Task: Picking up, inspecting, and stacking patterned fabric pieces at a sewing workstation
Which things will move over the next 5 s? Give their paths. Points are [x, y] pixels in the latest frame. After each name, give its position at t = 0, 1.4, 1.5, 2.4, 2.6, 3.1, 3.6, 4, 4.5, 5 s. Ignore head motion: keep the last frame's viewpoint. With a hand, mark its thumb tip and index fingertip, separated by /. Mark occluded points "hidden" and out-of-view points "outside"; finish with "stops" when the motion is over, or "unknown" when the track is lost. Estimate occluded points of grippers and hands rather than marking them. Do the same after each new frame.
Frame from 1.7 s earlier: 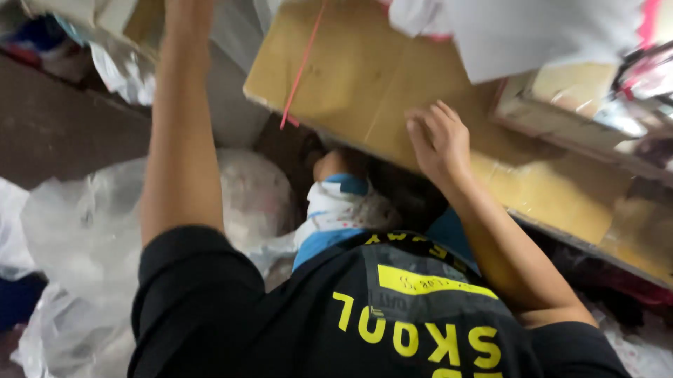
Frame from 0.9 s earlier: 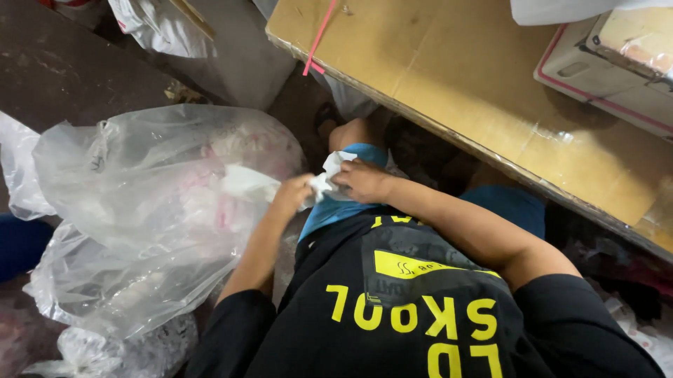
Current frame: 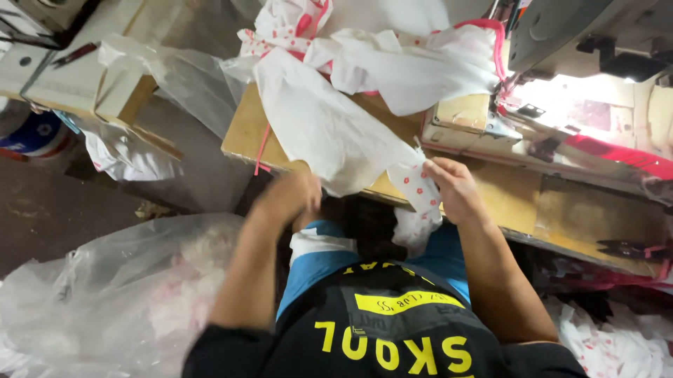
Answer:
white floral garment piece: [352, 147] [429, 176] [437, 177] [458, 118] [476, 120] [460, 155] [458, 151] [460, 99] [459, 64] [454, 45]
left hand: [313, 192]/[317, 186] [478, 134]/[484, 114] [482, 137]/[491, 112] [441, 88]/[439, 70] [472, 82]/[475, 56] [432, 202]/[434, 202] [422, 187]/[427, 188] [460, 87]/[459, 75] [473, 119]/[482, 95] [459, 52]/[470, 35]
right hand: [421, 164]/[422, 176] [473, 213]/[470, 217] [476, 217]/[472, 222] [468, 185]/[464, 196] [473, 159]/[469, 177] [526, 211]/[519, 207] [479, 159]/[471, 168] [481, 159]/[473, 166] [483, 159]/[492, 140] [486, 143]/[491, 120]

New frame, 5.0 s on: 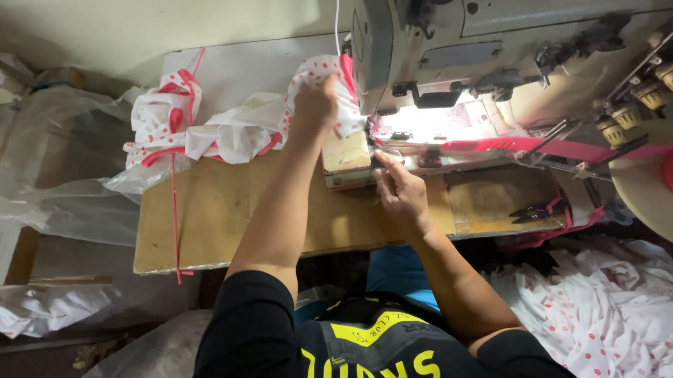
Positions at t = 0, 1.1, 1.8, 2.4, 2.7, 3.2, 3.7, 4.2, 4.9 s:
white floral garment piece: [326, 89] [239, 229] [326, 204] [355, 199] [346, 176] [350, 177] [347, 162] [330, 127] [317, 103]
white floral garment piece: [300, 325] [300, 325] [300, 325] [300, 325] [300, 325] [300, 325] [300, 325] [300, 325] [266, 318]
left hand: [333, 93]/[336, 76] [310, 259]/[319, 247] [356, 162]/[366, 143] [378, 151]/[362, 120] [374, 200]/[373, 171] [349, 126]/[347, 95] [346, 227]/[352, 219] [311, 130]/[312, 124] [251, 311]/[249, 297]
right hand: [380, 174]/[374, 154] [306, 181]/[285, 171] [362, 211]/[360, 209] [417, 189]/[417, 190] [407, 204]/[408, 206] [388, 219]/[386, 225] [398, 209]/[402, 182] [385, 164]/[374, 154] [300, 290]/[304, 291]

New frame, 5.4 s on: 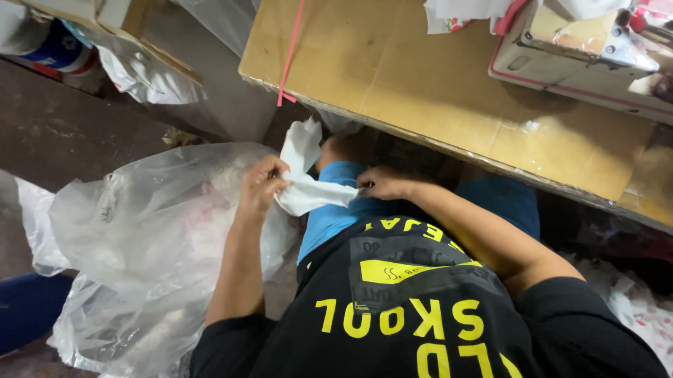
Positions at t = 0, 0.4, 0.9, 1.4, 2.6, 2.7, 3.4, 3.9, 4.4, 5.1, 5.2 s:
white floral garment piece: [307, 181] [338, 182] [473, 56] [411, 64] [639, 125] [642, 114] outside outside [663, 88] outside outside
left hand: [287, 182]/[286, 176] [259, 133]/[255, 130] [378, 53]/[374, 35] [359, 120]/[351, 121] [621, 58]/[653, 13] [636, 47]/[665, 3] [517, 50]/[527, 4] [572, 59]/[611, 25] [475, 133]/[489, 141] [513, 52]/[529, 44] [557, 5]/outside
right hand: [358, 191]/[355, 186] [411, 167]/[404, 158] [510, 84]/[501, 78] [461, 137]/[477, 108] [568, 173]/[560, 177] [571, 167]/[563, 172] [545, 152]/[535, 158] [584, 80]/[580, 94] [630, 178]/[623, 175] [576, 105]/[560, 113] [575, 107]/[562, 115]

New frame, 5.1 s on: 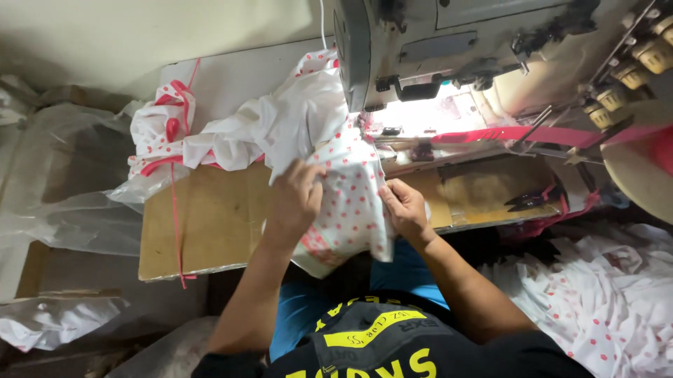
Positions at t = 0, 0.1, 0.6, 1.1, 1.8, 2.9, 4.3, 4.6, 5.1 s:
white floral garment piece: [342, 189] [337, 182] [320, 123] [324, 97] [354, 216] [306, 188] [324, 172] [320, 171] [318, 169]
left hand: [317, 183]/[324, 174] [321, 154]/[318, 150] [362, 157]/[357, 142] [323, 102]/[324, 93] [340, 207]/[338, 191] [357, 168]/[358, 165] [355, 172]/[354, 148] [349, 189]/[348, 138] [357, 215]/[353, 170]
right hand: [384, 186]/[380, 194] [384, 188]/[381, 195] [380, 189]/[380, 175] [367, 171]/[361, 150] [376, 237]/[371, 231] [352, 201]/[351, 197] [399, 187]/[365, 204] [369, 186]/[361, 179] [376, 214]/[376, 209]

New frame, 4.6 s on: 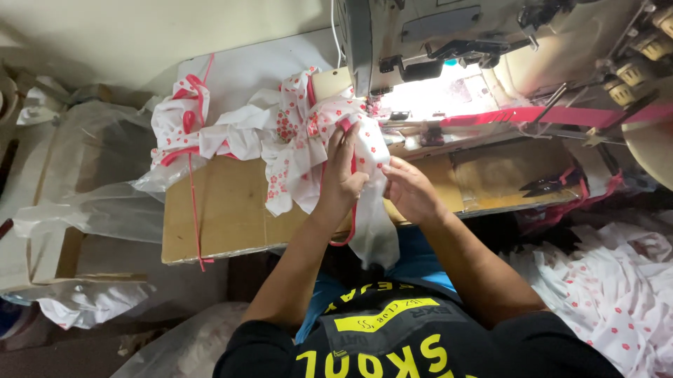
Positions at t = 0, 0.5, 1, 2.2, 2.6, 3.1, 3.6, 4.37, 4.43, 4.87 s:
white floral garment piece: [331, 158] [330, 156] [341, 151] [342, 162] [341, 163] [346, 165] [337, 165] [331, 127] [325, 129] [290, 115]
left hand: [360, 175]/[358, 124] [369, 201]/[364, 156] [360, 157]/[355, 128] [346, 254]/[368, 243] [343, 248]/[360, 239] [335, 244]/[345, 234] [329, 244]/[345, 230] [310, 91]/[311, 75] [295, 105]/[294, 89] [269, 140]/[266, 137]
right hand: [380, 172]/[372, 165] [388, 200]/[388, 196] [399, 198]/[389, 189] [395, 196]/[389, 178] [391, 214]/[392, 212] [413, 194]/[399, 178] [407, 220]/[399, 198] [388, 157]/[385, 133] [398, 169]/[392, 146] [498, 269]/[496, 257]

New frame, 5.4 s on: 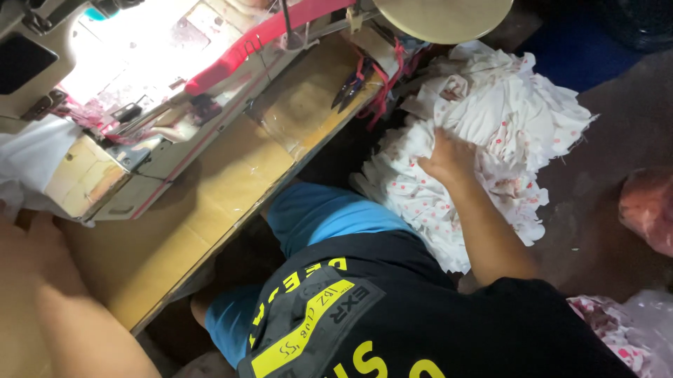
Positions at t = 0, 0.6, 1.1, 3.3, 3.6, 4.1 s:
bunch of floral fabric pieces: [447, 173] [452, 177] [449, 171] [456, 124] [180, 258] [10, 343]
left hand: [42, 215]/[3, 203] [45, 212]/[20, 202] [49, 213]/[17, 200] [204, 245]/[144, 208] [207, 323]/[198, 310] outside
right hand: [416, 160]/[438, 131] [411, 183]/[425, 137] [413, 178]/[417, 146] [507, 110]/[509, 108] [205, 163]/[216, 168] [92, 275]/[71, 261]

